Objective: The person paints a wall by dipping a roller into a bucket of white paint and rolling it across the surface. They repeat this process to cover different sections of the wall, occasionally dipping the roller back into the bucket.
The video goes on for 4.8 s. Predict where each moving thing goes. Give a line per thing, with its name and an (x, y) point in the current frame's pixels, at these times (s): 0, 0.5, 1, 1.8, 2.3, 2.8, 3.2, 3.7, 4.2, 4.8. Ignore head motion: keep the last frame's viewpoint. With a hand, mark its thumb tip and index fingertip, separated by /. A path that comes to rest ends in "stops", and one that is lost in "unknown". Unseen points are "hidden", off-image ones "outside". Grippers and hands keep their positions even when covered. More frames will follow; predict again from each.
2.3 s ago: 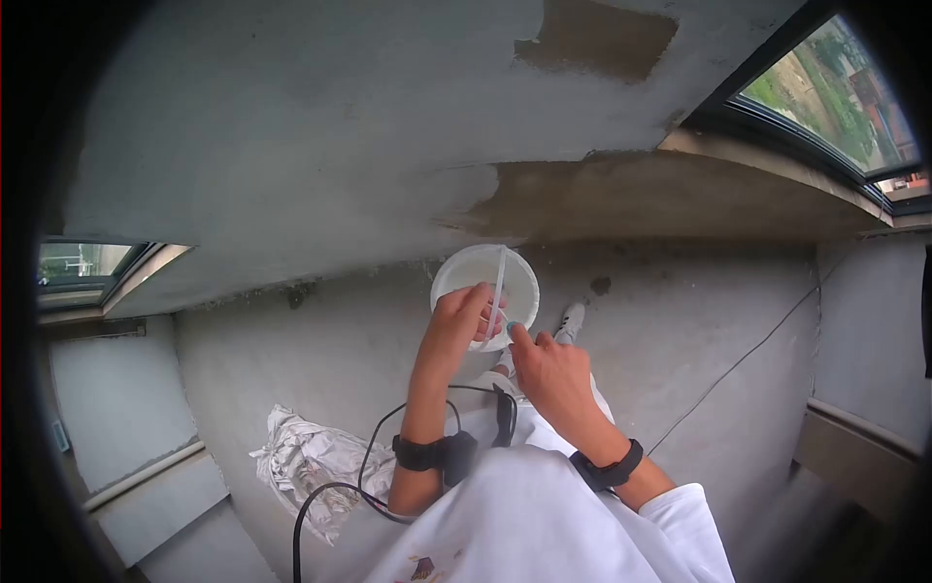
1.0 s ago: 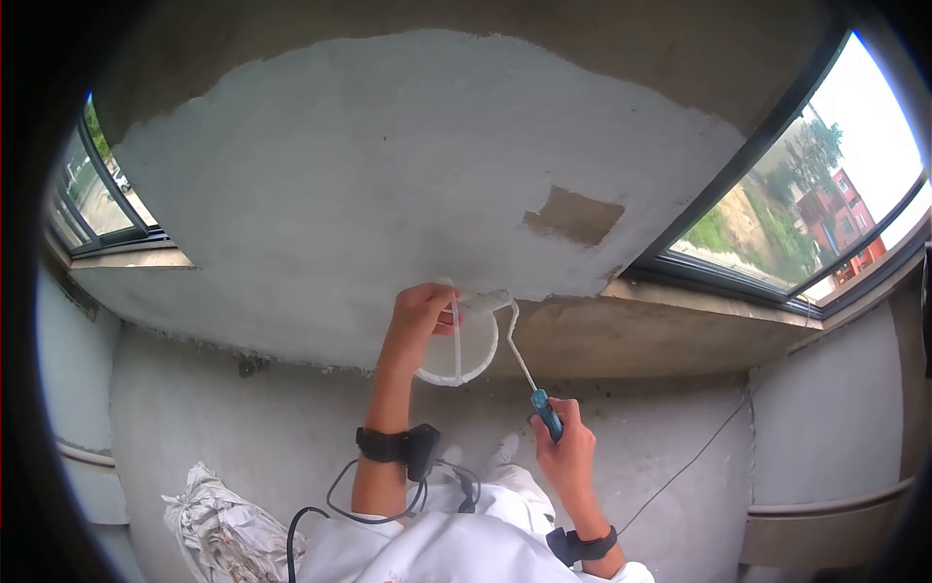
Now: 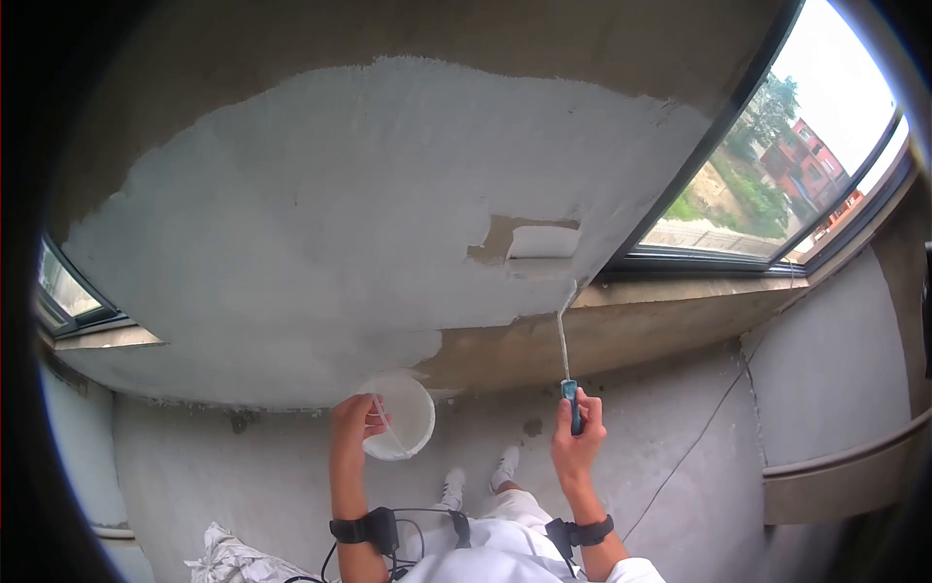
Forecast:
white plastic paint bucket: (396, 417) (387, 432) (397, 438) (373, 484) (307, 513) (272, 531) (286, 518) (266, 529) (260, 542) (333, 508)
paint roller with blue handle: (561, 316) (633, 229) (568, 287) (559, 249) (498, 333) (571, 275) (643, 261) (264, 320) (261, 352) (641, 313)
left hand: (367, 396)/(379, 402) (357, 409)/(371, 414) (364, 432)/(375, 436) (331, 485)/(340, 483) (270, 506)/(281, 504) (233, 519)/(242, 514) (242, 510)/(252, 507) (224, 519)/(237, 517) (215, 530)/(227, 526) (281, 506)/(290, 503)
right hand: (565, 399)/(573, 401) (648, 337)/(636, 344) (565, 344)/(554, 357) (564, 329)/(557, 340) (497, 395)/(495, 410) (551, 357)/(527, 383) (615, 301)/(575, 329) (252, 380)/(236, 414) (291, 411)/(283, 454) (641, 364)/(629, 395)

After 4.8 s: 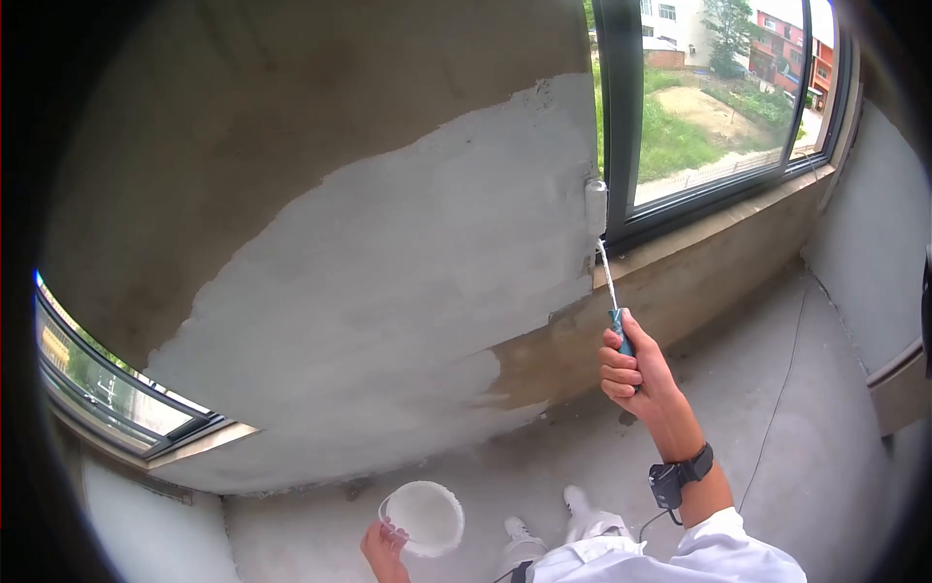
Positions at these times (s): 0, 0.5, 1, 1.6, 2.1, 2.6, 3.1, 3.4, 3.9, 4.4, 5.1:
white plastic paint bucket: (422, 519) (383, 503) (347, 523) (426, 484) (437, 473) (437, 487) (452, 479) (453, 493) (454, 490) (452, 501) (467, 490)
paint roller with blue handle: (606, 267) (427, 350) (342, 387) (598, 290) (598, 292) (599, 279) (594, 278) (596, 304) (598, 282) (598, 289) (594, 337)
left hand: (375, 524)/(384, 522) (346, 512)/(359, 514) (316, 515)/(326, 517) (373, 482)/(382, 484) (385, 476)/(394, 479) (387, 490)/(395, 493) (398, 489)/(408, 492) (399, 496)/(410, 499) (403, 501)/(414, 502) (404, 508)/(413, 510) (423, 497)/(430, 498)
right hand: (629, 312)/(621, 343) (448, 399)/(440, 436) (373, 432)/(373, 462) (620, 338)/(612, 371) (620, 347)/(621, 364) (616, 335)/(616, 350) (621, 334)/(624, 348) (619, 355)/(619, 370) (619, 331)/(621, 345) (620, 337)/(624, 351) (613, 377)/(616, 391)

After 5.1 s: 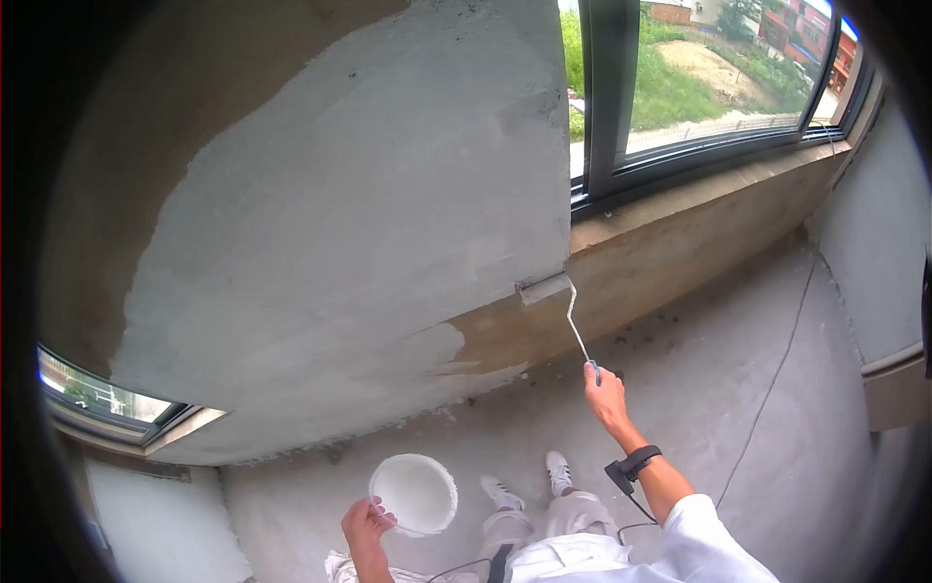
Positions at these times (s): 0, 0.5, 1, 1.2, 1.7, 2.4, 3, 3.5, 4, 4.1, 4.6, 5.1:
white plastic paint bucket: (414, 494) (400, 501) (384, 514) (385, 503) (407, 491) (386, 498) (402, 499) (323, 518) (304, 521) (299, 522) (286, 509) (302, 513)
paint roller with blue handle: (569, 313) (491, 199) (586, 62) (568, 82) (567, 260) (516, 187) (511, 292) (361, 212) (450, 348) (435, 325) (343, 248) (395, 360)
left hand: (365, 503)/(376, 502) (356, 509)/(370, 509) (344, 514)/(359, 511) (342, 504)/(355, 502) (356, 495)/(367, 493) (351, 502)/(368, 501) (367, 509)/(382, 511) (301, 517)/(317, 515) (288, 515)/(301, 517) (284, 516)/(298, 518) (273, 510)/(287, 511) (288, 510)/(302, 511)
right hand: (589, 364)/(593, 379) (527, 300)/(533, 309) (588, 192)/(590, 225) (572, 191)/(583, 212) (578, 329)/(587, 338) (524, 285)/(538, 290) (523, 352)/(536, 354) (392, 320)/(416, 328) (460, 403)/(475, 405) (446, 387)/(461, 391) (371, 334)/(389, 350) (407, 413)/(425, 413)

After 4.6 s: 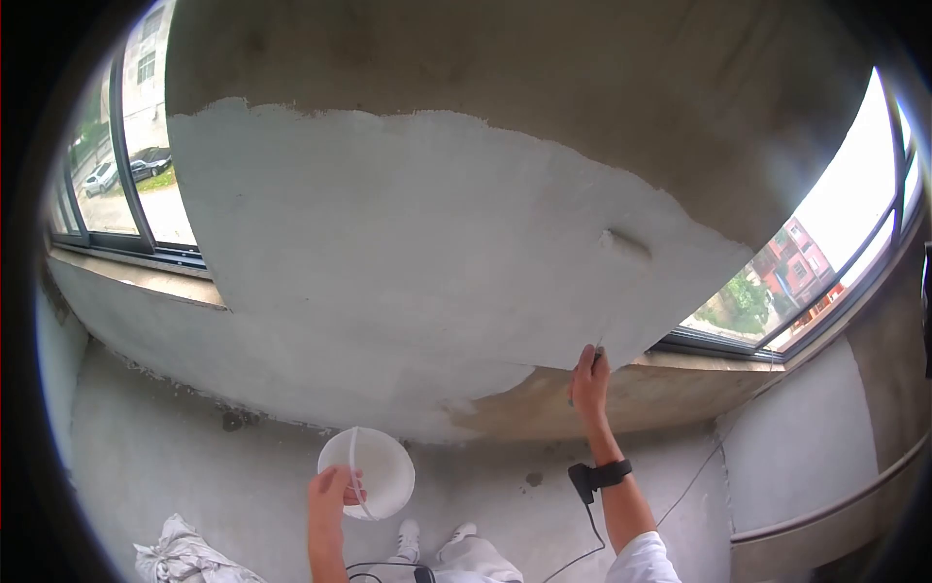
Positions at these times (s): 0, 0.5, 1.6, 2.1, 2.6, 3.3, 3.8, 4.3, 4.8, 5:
white plastic paint bucket: (367, 472) (369, 483) (356, 506) (359, 496) (249, 482) (201, 435) (225, 446) (229, 448) (240, 455) (248, 448)
paint roller with blue handle: (612, 291) (528, 374) (519, 418) (522, 376) (298, 346) (411, 340) (399, 335) (364, 319) (456, 236) (447, 316)
left hand: (343, 468)/(358, 476) (350, 475)/(362, 481) (332, 494)/(345, 498) (316, 492)/(328, 496) (213, 477)/(225, 482) (169, 420)/(180, 429) (200, 424)/(211, 434) (199, 426)/(211, 437) (206, 427)/(216, 440) (219, 428)/(227, 440)
right hand: (588, 348)/(584, 364) (523, 418)/(529, 423) (515, 449)/(510, 468) (505, 399)/(491, 416) (296, 386)/(297, 411) (388, 397)/(384, 407) (377, 391)/(382, 397) (360, 384)/(369, 392) (444, 318)/(449, 325) (440, 373)/(445, 376)

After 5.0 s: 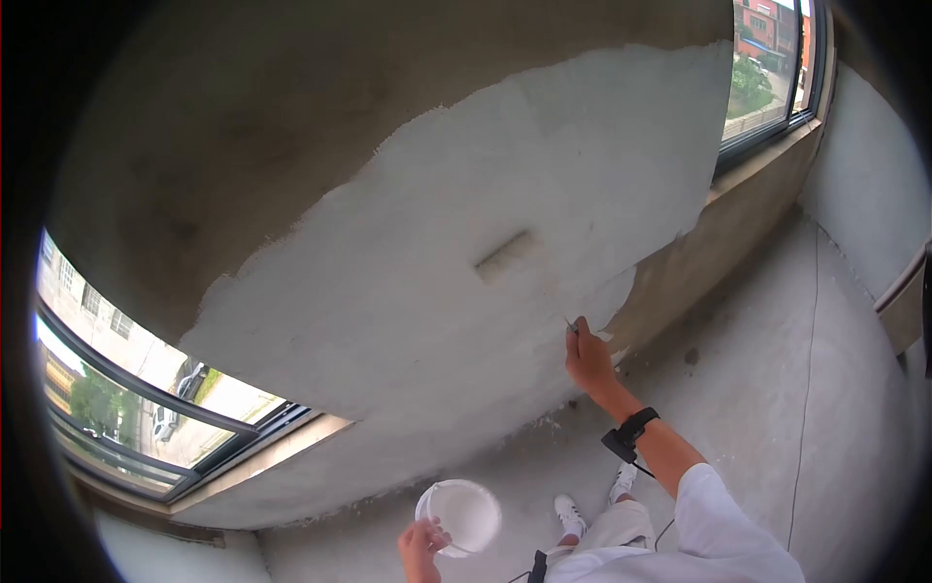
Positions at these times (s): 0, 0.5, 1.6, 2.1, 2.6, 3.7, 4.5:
white plastic paint bucket: (459, 517) (468, 513) (486, 509) (476, 512) (556, 456) (607, 400) (595, 409)
paint roller with blue handle: (539, 283) (553, 294) (587, 270) (614, 176) (613, 320) (646, 305) (686, 272)
left hand: (424, 521)/(437, 525) (428, 519)/(441, 520) (441, 517)/(452, 519) (441, 519)/(451, 522) (523, 469)/(524, 471) (583, 414)/(583, 414) (574, 422)/(572, 420)
right hand: (570, 333)/(575, 332) (574, 345)/(577, 345) (595, 321)/(594, 328) (636, 239)/(632, 245) (643, 353)/(642, 359) (655, 327)/(650, 348) (685, 283)/(678, 299)

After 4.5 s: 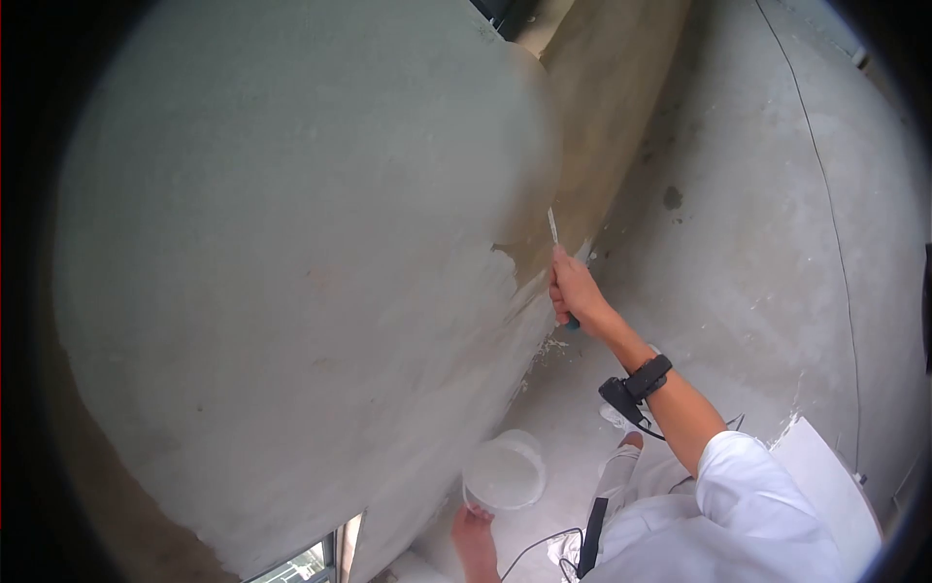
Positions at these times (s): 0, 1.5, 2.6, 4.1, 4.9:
white plastic paint bucket: (505, 472) (506, 506) (456, 580) (471, 497) (469, 568)
paint roller with blue handle: (552, 222) (494, 304) (418, 496) (518, 255) (417, 505)
left hand: (477, 511)/(477, 506) (488, 542)/(488, 537) outside (451, 524)/(463, 524) (460, 578)/(468, 577)
right hand: (557, 245)/(557, 280) (502, 347)/(510, 375) (441, 512)/(462, 517) (537, 287)/(540, 313) (434, 524)/(445, 534)

